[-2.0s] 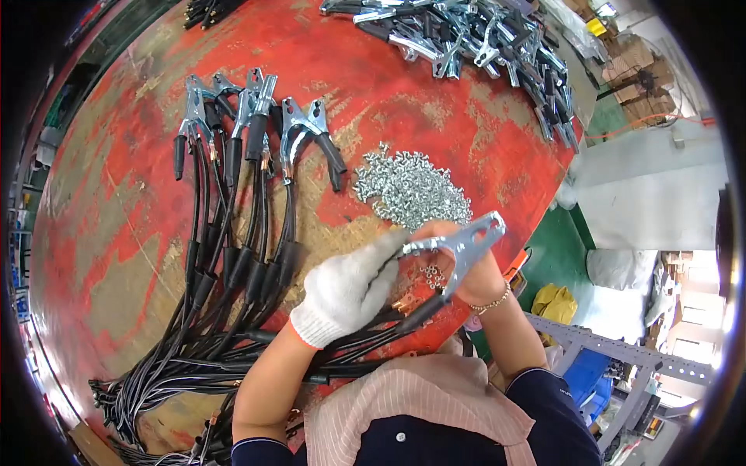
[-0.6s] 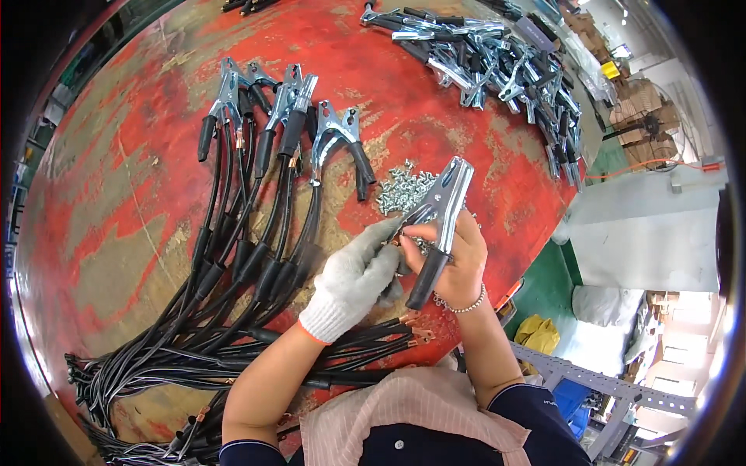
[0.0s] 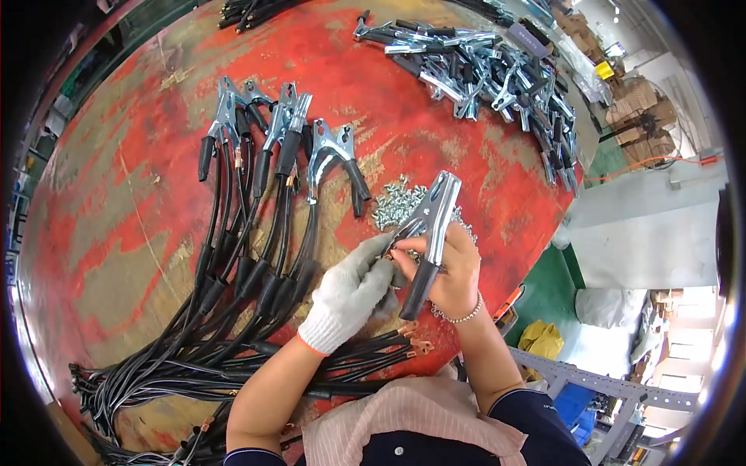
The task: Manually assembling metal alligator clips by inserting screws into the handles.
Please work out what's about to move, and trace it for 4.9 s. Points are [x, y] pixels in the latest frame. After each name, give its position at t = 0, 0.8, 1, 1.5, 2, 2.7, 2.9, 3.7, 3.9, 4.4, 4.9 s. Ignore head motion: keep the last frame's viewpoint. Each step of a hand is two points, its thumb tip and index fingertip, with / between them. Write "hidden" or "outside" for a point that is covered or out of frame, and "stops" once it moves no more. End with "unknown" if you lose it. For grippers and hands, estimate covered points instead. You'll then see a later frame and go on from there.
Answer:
metal alligator clip with black grip: [431, 233] [431, 230] [432, 230] [433, 229] [434, 229] [431, 227] [431, 225] [428, 225] [432, 227] [304, 159] [306, 165]
metal alligator clip with black grip: hidden hidden hidden hidden hidden hidden hidden hidden hidden [441, 82] [502, 135]
black cable with copper lug: [268, 347] [261, 348] [265, 347] [263, 345] [265, 345] [263, 346] [263, 347] [263, 346] [264, 345] [289, 311] [278, 292]
left hand: [388, 266]/[391, 244] [385, 262]/[388, 237] [387, 265]/[390, 240] [386, 263]/[390, 240] [386, 264]/[388, 237] [386, 262]/[389, 234] [386, 261]/[388, 236] [384, 263]/[387, 237] [383, 263]/[385, 237] [308, 216]/[278, 201] [400, 330]/[393, 317]
right hand: [399, 255]/[407, 243] [396, 254]/[407, 241] [396, 257]/[405, 244] [406, 259]/[408, 244] [402, 268]/[405, 251] [400, 249]/[405, 237] [396, 250]/[404, 239] [406, 262]/[409, 246] [406, 266]/[412, 252] [433, 93]/[440, 72] [522, 137]/[504, 128]

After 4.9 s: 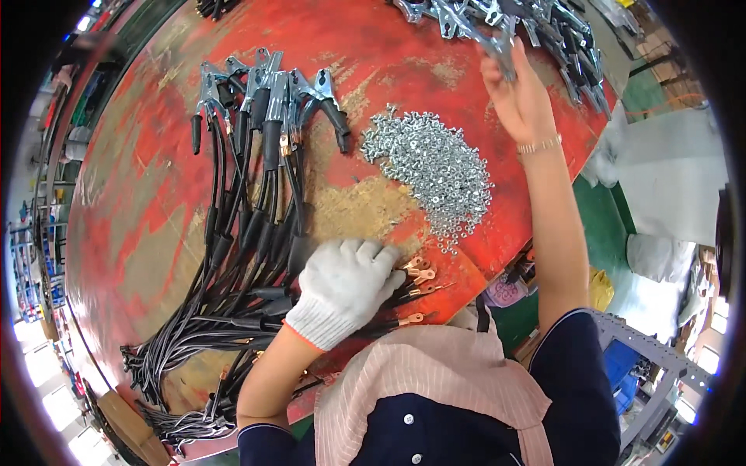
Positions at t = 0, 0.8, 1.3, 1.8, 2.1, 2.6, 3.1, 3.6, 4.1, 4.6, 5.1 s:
metal alligator clip with black grip: [495, 47] [507, 172] [460, 215] [457, 224] [452, 223] [446, 220] [390, 159] [452, 198] [449, 178] [371, 150] [405, 158]
black cable with copper lug: [277, 303] [269, 283] [270, 289] [268, 290] [268, 290] [265, 289] [261, 289] stops
left hand: [398, 269]/[391, 255] [368, 217]/[365, 218] [387, 228]/[384, 233] [390, 229]/[388, 237] [389, 228]/[389, 236] [396, 217]/[403, 204] [367, 188]/[384, 185] [392, 218]/[397, 202] [384, 213]/[386, 170] [346, 177]/[358, 157] [368, 190]/[372, 167]
right hand: [519, 46]/[495, 38] [544, 211]/[531, 176] [479, 207]/[471, 172] [479, 230]/[463, 187] [470, 228]/[457, 189] [468, 216]/[454, 179] [407, 230]/[405, 224] [423, 189]/[421, 187] [440, 187]/[429, 183] [419, 207]/[419, 199] [417, 197]/[419, 185]

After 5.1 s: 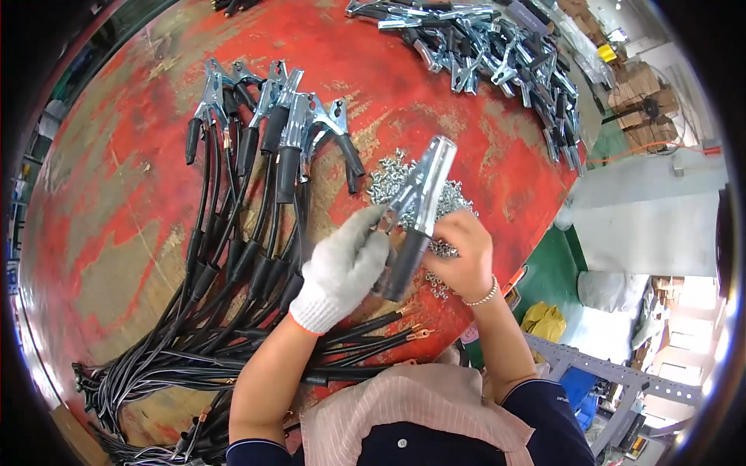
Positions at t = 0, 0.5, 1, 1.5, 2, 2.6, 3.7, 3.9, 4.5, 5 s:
metal alligator clip with black grip: [420, 207] [429, 211] [425, 209] [416, 208] [422, 203] [427, 205] [273, 121] [291, 116] stops
metal alligator clip with black grip: hidden hidden hidden hidden hidden hidden [499, 95] [534, 174] [533, 241] [521, 244]
black cable with copper lug: [256, 334] [260, 334] [261, 333] [256, 336] [256, 337] [254, 336] [261, 297] [262, 264] stops
black cable with copper lug: hidden hidden hidden hidden hidden hidden [384, 325] [384, 325] [384, 325] [294, 352]
left hand: [377, 234]/[378, 211] [382, 241]/[384, 215] [381, 241]/[380, 215] [379, 242]/[378, 216] [378, 238]/[380, 211] [379, 240]/[381, 210] [283, 195]/[255, 178] [360, 275]/[363, 253] [360, 321]/[359, 313] [359, 334]/[363, 324]
right hand: [418, 244]/[423, 233] [400, 231]/[401, 220] [397, 232]/[403, 221] [392, 229]/[396, 219] [393, 230]/[398, 217] [406, 244]/[406, 226] [492, 111]/[500, 96] [530, 187]/[541, 165] [533, 259]/[526, 230] [519, 262]/[512, 231]

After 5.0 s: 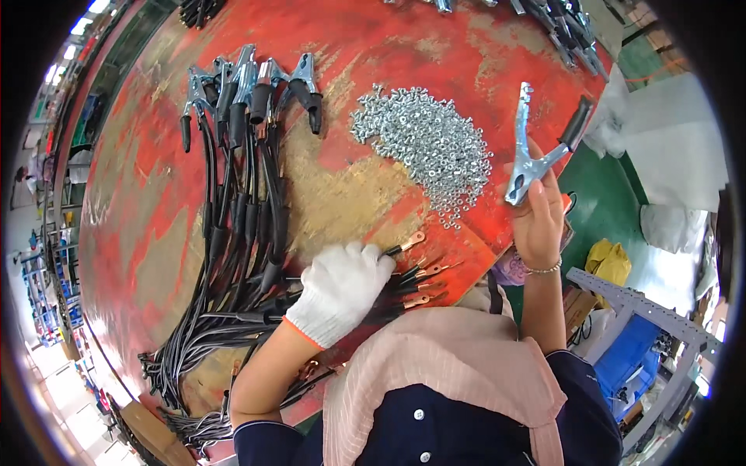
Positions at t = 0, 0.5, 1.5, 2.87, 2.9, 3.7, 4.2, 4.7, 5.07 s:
metal alligator clip with black grip: [536, 157] [513, 138] [514, 184] [451, 195] [451, 195] [393, 132] [401, 140] [449, 159] [447, 162]
black cable with copper lug: [291, 298] [375, 237] [255, 262] [273, 259] [273, 259] [247, 271] [257, 273] stops
left hand: [372, 279]/[377, 268] [359, 250]/[363, 225] [371, 196]/[376, 182] [395, 204]/[387, 201] [395, 203]/[388, 200] [348, 167]/[358, 149] [358, 169]/[365, 159] [378, 188]/[386, 175] [377, 190]/[386, 177]
right hand: [535, 178]/[525, 145] [505, 172]/[501, 138] [552, 171]/[522, 153] [491, 178]/[472, 155] [490, 178]/[471, 155] [445, 98]/[431, 85] [390, 147]/[386, 142] [409, 170]/[403, 154] [410, 169]/[403, 162]

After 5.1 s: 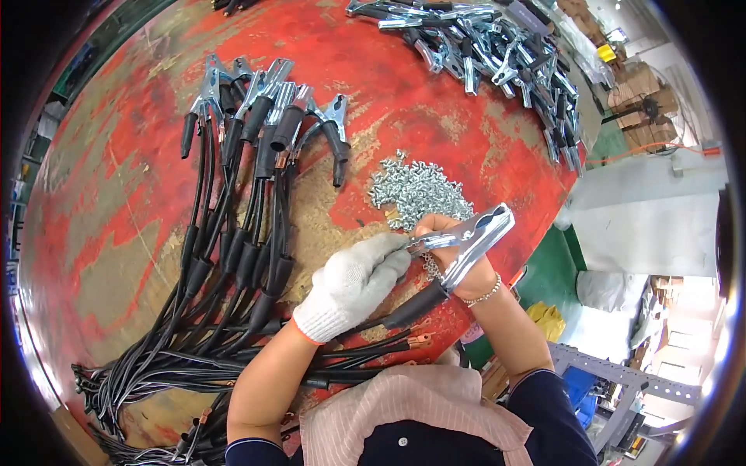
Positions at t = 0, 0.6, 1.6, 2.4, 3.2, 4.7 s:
metal alligator clip with black grip: [463, 247] [391, 210] [435, 228] [438, 226] [439, 229] [319, 139]
black cable with copper lug: [270, 327] [271, 337] [269, 335] [269, 334] [270, 334] [287, 317]
left hand: [396, 261]/[401, 248] [363, 233]/[371, 216] [390, 252]/[390, 235] [392, 253]/[393, 234] [392, 253]/[392, 232] [310, 200]/[297, 182]
right hand: [421, 244]/[414, 235] [433, 278]/[432, 267] [426, 249]/[432, 240] [407, 250]/[409, 232] [416, 258]/[414, 244] [515, 174]/[518, 164]

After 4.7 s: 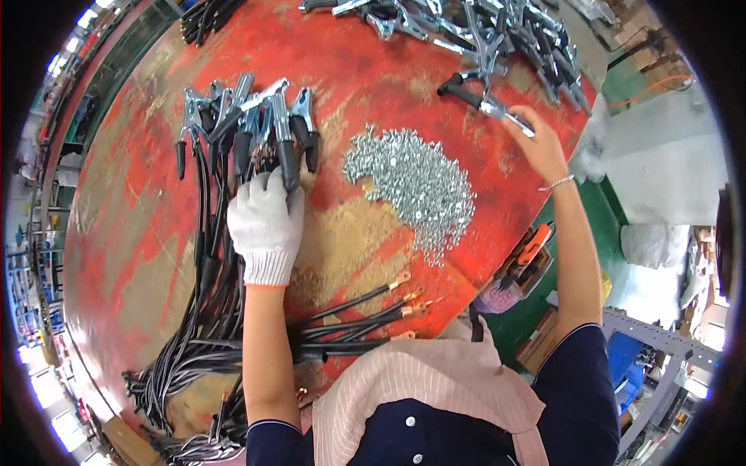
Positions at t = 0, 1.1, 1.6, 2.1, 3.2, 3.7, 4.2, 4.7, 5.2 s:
metal alligator clip with black grip: [495, 110] [544, 146] [474, 219] [443, 255] [337, 184] [410, 199] [430, 212] [328, 175] [401, 189]
metal alligator clip with black grip: [478, 70] [490, 117] stops
black cable with copper lug: [283, 297] [274, 263] stops
black cable with copper lug: [338, 309] [337, 277] [276, 326] [276, 321] [257, 299] [268, 317] [261, 323] [255, 326] [268, 322]
left hand: [293, 189]/[277, 176] [348, 279]/[344, 266] [375, 259]/[369, 250] [382, 265]/[373, 273] [335, 207]/[344, 213] [362, 226]/[371, 222] [371, 236]/[377, 214] [328, 202]/[341, 188] [366, 223]/[372, 203]
right hand: [507, 122]/[511, 112] [546, 160]/[563, 138] [507, 203]/[485, 193] [465, 243]/[458, 225] [386, 202]/[376, 192] [379, 194]/[378, 186] [414, 201]/[403, 207] [432, 255]/[432, 247] [423, 244]/[421, 235]

